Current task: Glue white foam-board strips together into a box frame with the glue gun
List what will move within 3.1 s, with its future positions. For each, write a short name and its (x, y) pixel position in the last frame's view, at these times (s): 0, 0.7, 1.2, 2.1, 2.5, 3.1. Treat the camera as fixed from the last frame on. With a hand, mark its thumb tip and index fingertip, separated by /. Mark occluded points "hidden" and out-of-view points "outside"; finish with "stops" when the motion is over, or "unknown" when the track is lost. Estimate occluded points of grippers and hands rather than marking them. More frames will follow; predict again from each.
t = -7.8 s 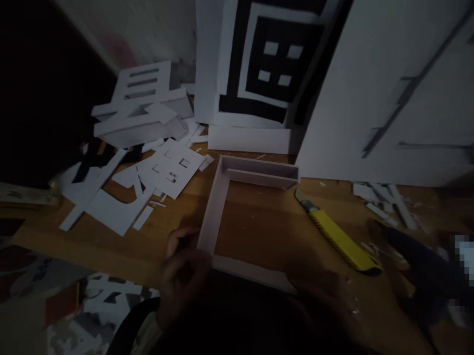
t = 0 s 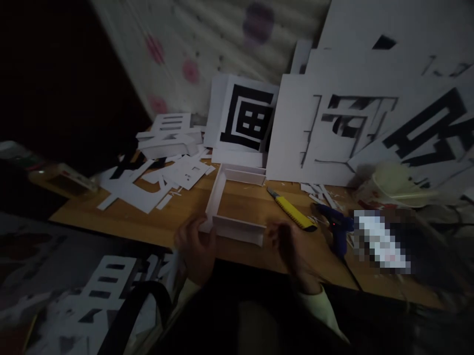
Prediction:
left hand: (211, 227)/(204, 221) (213, 229)/(212, 223) stops
right hand: (297, 229)/(275, 226) (262, 238)/(261, 234) (259, 231)/(260, 227) (259, 233)/(260, 230) (262, 237)/(261, 234) (269, 238)/(268, 223)

